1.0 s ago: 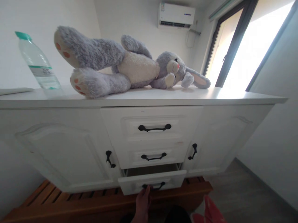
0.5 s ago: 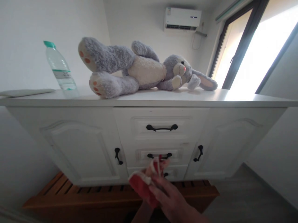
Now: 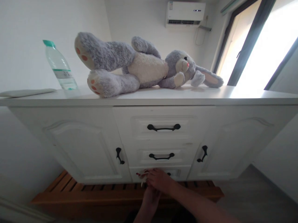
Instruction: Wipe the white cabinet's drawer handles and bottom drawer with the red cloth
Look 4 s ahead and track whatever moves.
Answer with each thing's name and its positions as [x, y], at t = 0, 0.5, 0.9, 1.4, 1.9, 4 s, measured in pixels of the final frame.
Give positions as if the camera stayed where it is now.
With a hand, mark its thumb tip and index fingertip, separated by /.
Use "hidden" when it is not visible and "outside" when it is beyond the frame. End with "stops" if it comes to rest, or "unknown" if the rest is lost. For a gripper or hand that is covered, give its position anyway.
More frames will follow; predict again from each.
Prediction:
red cloth with white trim: [144, 177] [179, 176] [171, 178] [134, 182] [150, 173] [159, 179]
left hand: [159, 181]/[158, 180] [164, 181]/[163, 181] [163, 178]/[162, 180] [134, 188]/[134, 186] [152, 175]/[155, 171] [158, 184]/[161, 188]
right hand: [148, 183]/[147, 180] [185, 181]/[179, 177] [171, 184]/[167, 183] [135, 188]/[132, 183] [154, 181]/[151, 175] unknown

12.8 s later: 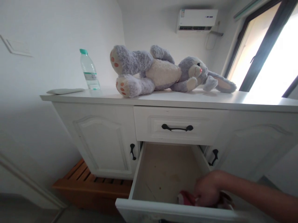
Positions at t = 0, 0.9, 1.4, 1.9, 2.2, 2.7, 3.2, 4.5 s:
red cloth with white trim: [190, 199] [180, 207] [202, 188] [221, 172] [138, 156] [176, 149] [192, 164] [172, 150]
white drawer with black handle: [179, 216] [179, 216] [176, 181] [172, 154] stops
right hand: [196, 206]/[203, 203] [198, 220]/[194, 222] unknown

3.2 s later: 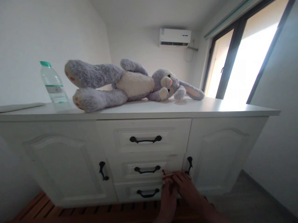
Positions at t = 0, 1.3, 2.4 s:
red cloth with white trim: [169, 176] [146, 164] [123, 168]
left hand: [178, 183]/[178, 182] [154, 168]/[154, 163] [123, 177]/[128, 171]
right hand: [176, 180]/[171, 177] [154, 171]/[148, 166] [124, 178]/[120, 169]

